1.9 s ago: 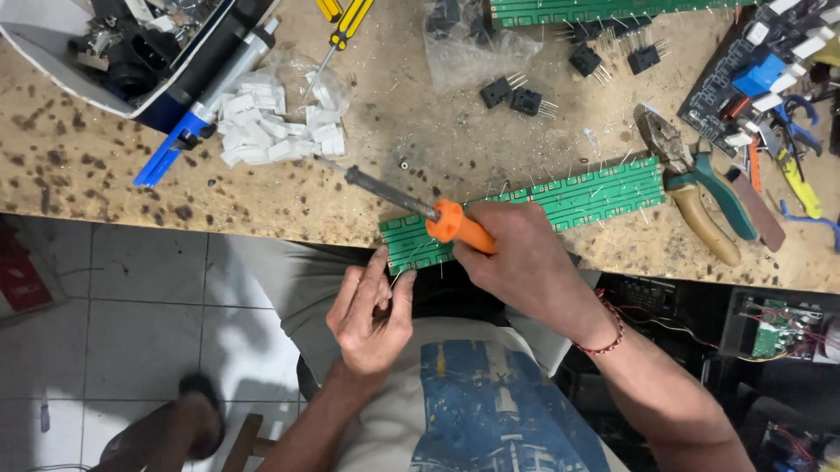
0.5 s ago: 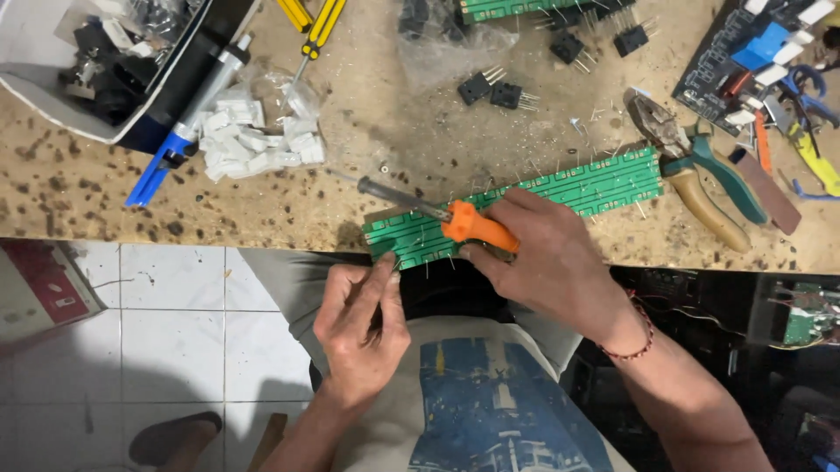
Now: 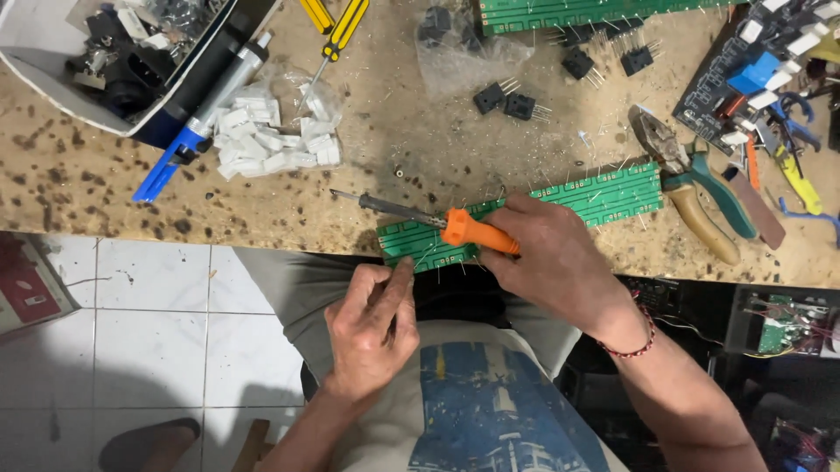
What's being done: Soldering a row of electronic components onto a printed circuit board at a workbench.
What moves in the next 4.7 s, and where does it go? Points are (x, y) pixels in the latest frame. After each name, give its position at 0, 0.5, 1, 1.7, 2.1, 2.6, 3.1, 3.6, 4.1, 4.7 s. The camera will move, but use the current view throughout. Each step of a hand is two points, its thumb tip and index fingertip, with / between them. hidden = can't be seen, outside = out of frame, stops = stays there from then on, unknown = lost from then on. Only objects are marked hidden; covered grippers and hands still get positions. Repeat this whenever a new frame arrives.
orange-handled soldering iron: (453, 226) (484, 216) (591, 299) (579, 294) stops
piece of solder wire: (419, 257) (425, 259) (451, 255) (454, 252) (454, 253) (456, 253) (456, 251) (426, 258) (450, 258) (455, 255)
left hand: (400, 280)/(410, 262) (405, 282)/(419, 268) (434, 268)/(452, 263) (427, 274)/(447, 263) (425, 275)/(448, 265) (428, 277)/(451, 264) (432, 271)/(452, 262) (399, 288)/(415, 262) (432, 280)/(448, 268) (430, 280)/(451, 262)
right hand: (490, 251)/(503, 247) (504, 241)/(510, 237) (612, 330)/(610, 281) (604, 325)/(598, 281) (604, 330)/(602, 286) (606, 344)/(603, 292) (601, 336)/(599, 287) (605, 333)/(605, 289) (606, 330)/(606, 288) (604, 327)/(605, 289)

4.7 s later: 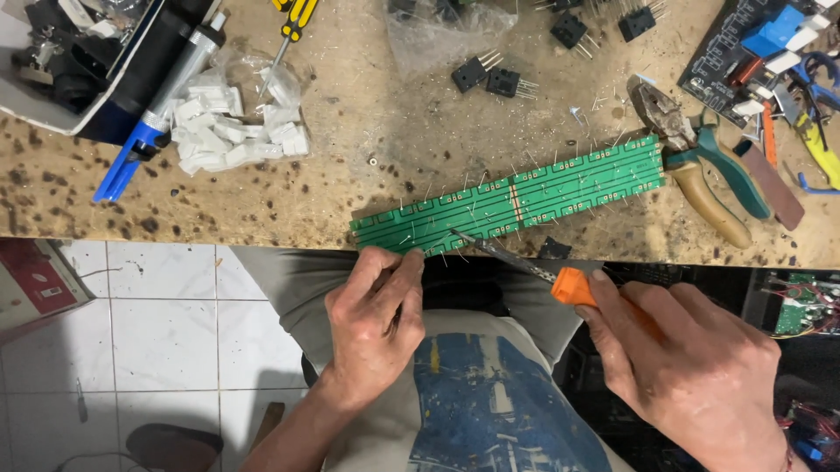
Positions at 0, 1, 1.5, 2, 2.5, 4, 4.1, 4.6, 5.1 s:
orange-handled soldering iron: (566, 285) (568, 287) (579, 285) (551, 281) (547, 279) (559, 283) (573, 279) (573, 276) (563, 277)
piece of solder wire: (428, 248) (414, 249) (414, 249) (412, 246) (410, 244) (398, 247) (399, 247) (412, 247) (422, 248)
left hand: (403, 274)/(424, 256) (398, 269)/(407, 260) (398, 267)/(407, 258) (392, 268)/(407, 257) (390, 268)/(407, 253) (370, 286)/(392, 257) (372, 293)/(393, 260) (399, 265)/(408, 256) (413, 263)/(418, 261)
right hand: (591, 320)/(593, 280) (590, 318)/(597, 291) (594, 322)/(611, 288) (575, 319)/(575, 283) (568, 315)/(577, 286) (583, 314)/(588, 288) (603, 341)/(608, 284) (602, 327)/(603, 278) (594, 327)/(593, 281)

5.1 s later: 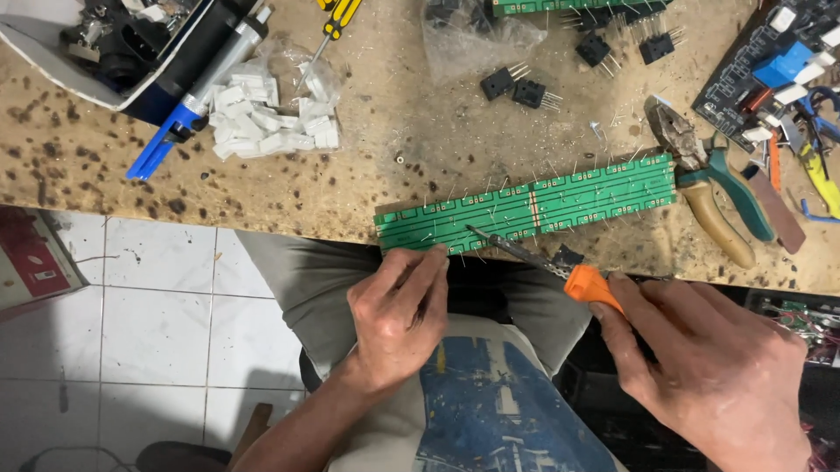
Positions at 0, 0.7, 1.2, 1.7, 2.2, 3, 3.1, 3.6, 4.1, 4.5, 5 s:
piece of solder wire: (449, 244) (450, 243) (444, 243) (452, 241) (455, 242) (452, 243) (452, 243) (451, 244) (433, 251) (421, 250) (421, 246)
left hand: (438, 259)/(444, 257) (441, 255)/(444, 250) (433, 257)/(438, 253) (446, 255)/(447, 252) (446, 255)/(450, 256) (443, 256)/(445, 255) (444, 256)/(446, 253) (443, 257)/(447, 255) (423, 263)/(424, 263) (410, 261)/(413, 267) (411, 258)/(411, 262)
right hand: (609, 332)/(610, 287) (609, 344)/(610, 299) (607, 345)/(609, 301) (605, 341)/(613, 299) (601, 328)/(612, 298) (606, 351)/(608, 307) (603, 342)/(609, 303) (605, 354)/(607, 303) (600, 342)/(607, 301) (601, 343)/(620, 318) (609, 343)/(619, 299)

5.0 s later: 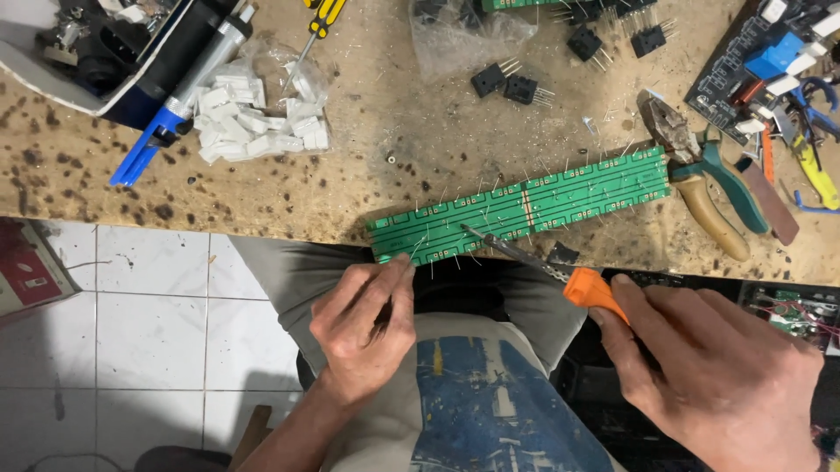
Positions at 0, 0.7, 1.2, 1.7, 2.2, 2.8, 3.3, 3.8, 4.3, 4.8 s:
orange-handled soldering iron: (580, 286) (569, 272) (569, 254) (581, 219) (460, 199) (436, 212) (493, 208) (583, 224) (574, 228) (575, 222)
piece of solder wire: (417, 248) (429, 230) (429, 231) (427, 235) (403, 256) (406, 252) (405, 255) (431, 232) stops
left hand: (408, 260)/(407, 264) (418, 244)/(422, 240) (419, 246)/(424, 239) (418, 244)/(420, 238) (396, 260)/(402, 255) (400, 257)/(402, 252) (394, 259)/(397, 261) (422, 240)/(422, 235) stops
right hand: (608, 342)/(618, 297) (602, 315)/(603, 273) (604, 274)/(601, 255) (610, 231)/(606, 219) (488, 244)/(514, 251) (465, 246)/(471, 234) (501, 245)/(484, 202) (613, 241)/(610, 216) (603, 243)/(601, 218) (610, 234)/(601, 210)

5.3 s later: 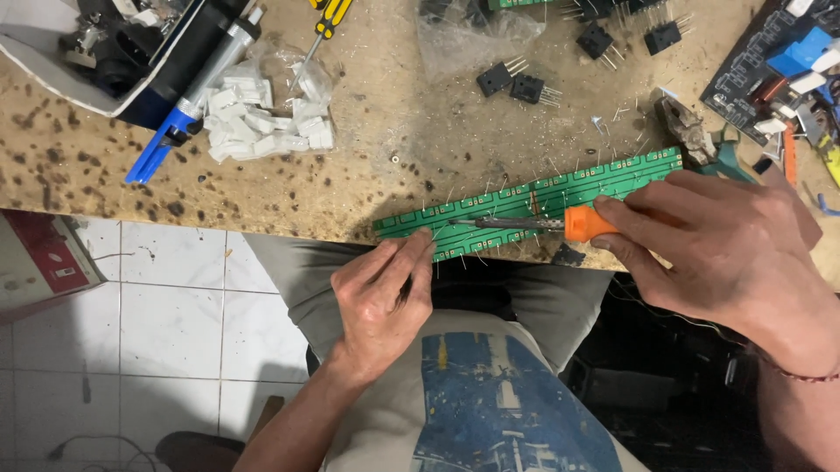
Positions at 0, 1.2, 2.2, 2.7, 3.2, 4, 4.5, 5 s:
orange-handled soldering iron: (575, 224) (580, 219) (576, 220) (577, 219) (607, 219) (553, 199) (492, 218) (493, 222)
piece of solder wire: (437, 236) (363, 254) (427, 241) (435, 235) (414, 246) (493, 278) (407, 264) (407, 265)
left hand: (427, 239)/(430, 236) (356, 276)/(351, 255) (418, 246)/(412, 237) (426, 241)/(420, 232) (405, 255)/(394, 244) (475, 283)/(476, 275) (400, 268)/(388, 250) (403, 268)/(393, 251)
right hand: (608, 237)/(603, 210) (618, 230)/(611, 210) (615, 232)/(607, 209) (617, 234)/(606, 208) (645, 246)/(642, 207) (542, 234)/(583, 254) (512, 241)/(543, 261) (504, 241)/(537, 273)

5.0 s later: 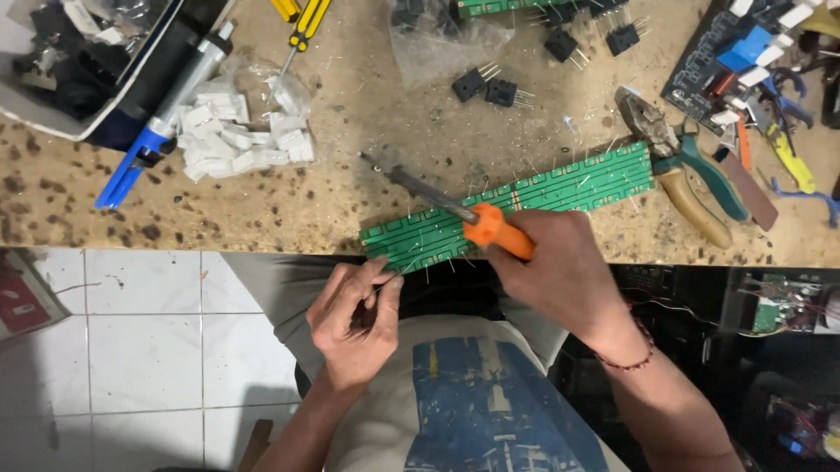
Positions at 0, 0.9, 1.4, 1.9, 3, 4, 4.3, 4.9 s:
orange-handled soldering iron: (479, 223) (461, 197) (489, 215) (524, 217) (635, 254) (583, 289) (573, 299) (537, 321)
piece of solder wire: (399, 271) (400, 274) (422, 276) (432, 272) (461, 255) (451, 254) (451, 255) (445, 257)
left hand: (395, 275)/(384, 259) (396, 278)/(387, 265) (407, 279)/(401, 274) (419, 280)/(409, 268) (433, 280)/(449, 277) (423, 282)/(435, 279) stops
right hand: (491, 241)/(526, 270) (483, 223)/(482, 240) (503, 238)/(538, 255) (521, 243)/(541, 261) (660, 296)/(663, 247) (610, 331)/(606, 281) (599, 347)/(595, 286) (555, 372)/(547, 317)

